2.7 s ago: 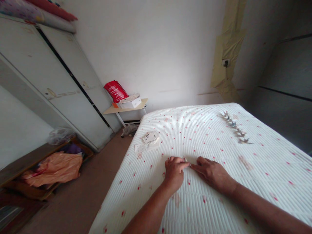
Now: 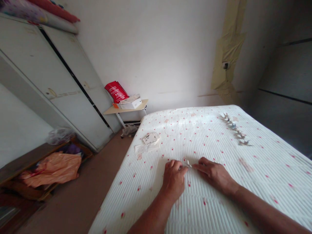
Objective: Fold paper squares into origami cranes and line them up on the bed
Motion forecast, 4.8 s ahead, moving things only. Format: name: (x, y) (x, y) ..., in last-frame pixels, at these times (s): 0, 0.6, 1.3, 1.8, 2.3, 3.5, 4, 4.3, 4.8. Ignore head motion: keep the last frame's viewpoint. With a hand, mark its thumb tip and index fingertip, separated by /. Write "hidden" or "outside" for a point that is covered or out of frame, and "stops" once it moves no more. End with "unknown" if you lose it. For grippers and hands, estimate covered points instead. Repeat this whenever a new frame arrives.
left hand: (182, 174)/(190, 170) (184, 166)/(187, 165) (188, 162)/(188, 165) (188, 163)/(188, 165) (188, 163)/(189, 165) (188, 165)/(187, 166) (189, 165)/(188, 168) (188, 165)/(188, 166) (185, 162)/(187, 165)
right hand: (201, 169)/(193, 167) (194, 164)/(194, 168) stops

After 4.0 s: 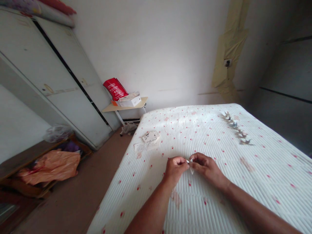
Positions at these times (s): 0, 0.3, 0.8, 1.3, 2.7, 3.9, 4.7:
left hand: (190, 165)/(188, 167) (189, 164)/(188, 165) (185, 161)/(187, 164) (188, 162)/(189, 162) (190, 161)/(189, 162) (192, 167)/(193, 169) (191, 173)/(196, 171)
right hand: (190, 163)/(191, 164) (192, 161)/(193, 165) (192, 162)/(194, 167) (192, 161)/(193, 164) (197, 163)/(192, 158) (203, 175)/(199, 173) (208, 176)/(205, 176)

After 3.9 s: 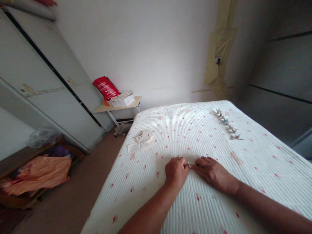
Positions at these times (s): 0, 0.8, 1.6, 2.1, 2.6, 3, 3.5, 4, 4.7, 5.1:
left hand: (186, 164)/(187, 167) (185, 171)/(189, 168) (184, 172)/(189, 169) (184, 173)/(187, 171) (184, 173)/(188, 170) (183, 173)/(188, 169) (184, 174)/(189, 169) stops
right hand: (196, 172)/(192, 170) (201, 172)/(198, 173) (198, 170)/(192, 168) (197, 160)/(190, 161) (191, 162)/(190, 166) (190, 163)/(191, 165) (199, 166)/(195, 167) unknown

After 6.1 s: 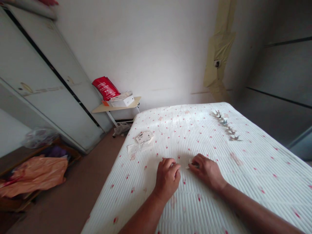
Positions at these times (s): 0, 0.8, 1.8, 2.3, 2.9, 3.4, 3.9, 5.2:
left hand: (176, 171)/(181, 168) (188, 166)/(189, 170) (187, 168)/(187, 172) (188, 170)/(187, 172) (186, 167)/(187, 170) (184, 168)/(184, 173) (180, 171)/(183, 171) (184, 176)/(185, 176)
right hand: (191, 165)/(194, 167) (193, 163)/(192, 166) (192, 167)/(191, 169) (192, 167)/(190, 171) (192, 163)/(188, 159) (192, 166)/(192, 166) (195, 168)/(192, 171) (193, 169)/(193, 170)

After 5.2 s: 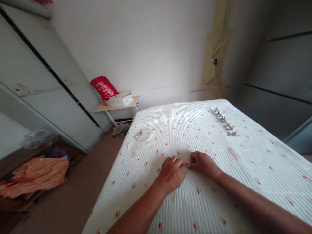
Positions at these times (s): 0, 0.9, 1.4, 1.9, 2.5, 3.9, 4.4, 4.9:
left hand: (184, 171)/(185, 171) (180, 169)/(185, 169) (180, 170)/(185, 168) (177, 169)/(182, 167) (182, 176)/(186, 167) (182, 164)/(186, 161) (184, 163)/(186, 164) (182, 163)/(186, 165)
right hand: (193, 164)/(193, 165) (195, 166)/(192, 171) unknown

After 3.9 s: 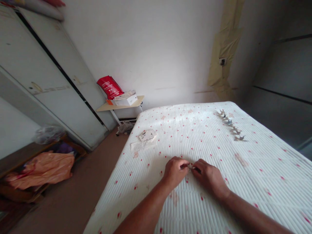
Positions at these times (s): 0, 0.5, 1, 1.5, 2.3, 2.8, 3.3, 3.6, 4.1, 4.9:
left hand: (186, 167)/(190, 165) (187, 167)/(190, 168) (186, 167)/(189, 169) (188, 166)/(189, 168) (186, 168)/(190, 170) (188, 167)/(189, 171) (189, 170)/(190, 172) (187, 167)/(190, 170) stops

